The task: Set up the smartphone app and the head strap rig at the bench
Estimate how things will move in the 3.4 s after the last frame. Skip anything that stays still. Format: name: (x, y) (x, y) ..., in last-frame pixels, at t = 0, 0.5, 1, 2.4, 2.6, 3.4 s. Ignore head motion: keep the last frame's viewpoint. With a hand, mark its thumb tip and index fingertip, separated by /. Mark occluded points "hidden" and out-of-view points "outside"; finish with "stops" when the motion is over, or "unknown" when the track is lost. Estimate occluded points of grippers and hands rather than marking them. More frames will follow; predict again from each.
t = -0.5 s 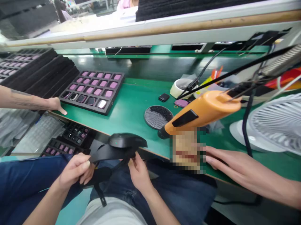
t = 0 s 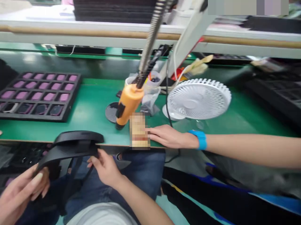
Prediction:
black head strap rig: (71, 156) (77, 154) (85, 160) (87, 162) stops
right hand: (92, 157)/(90, 154) (97, 158)/(95, 153) (104, 161)/(101, 159) (104, 165)/(101, 164) stops

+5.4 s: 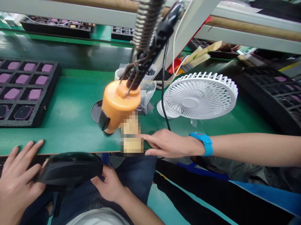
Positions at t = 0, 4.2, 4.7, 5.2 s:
black head strap rig: (69, 173) hidden (44, 163) (25, 171)
right hand: (90, 175)/(88, 174) (146, 129)/(141, 122) unknown

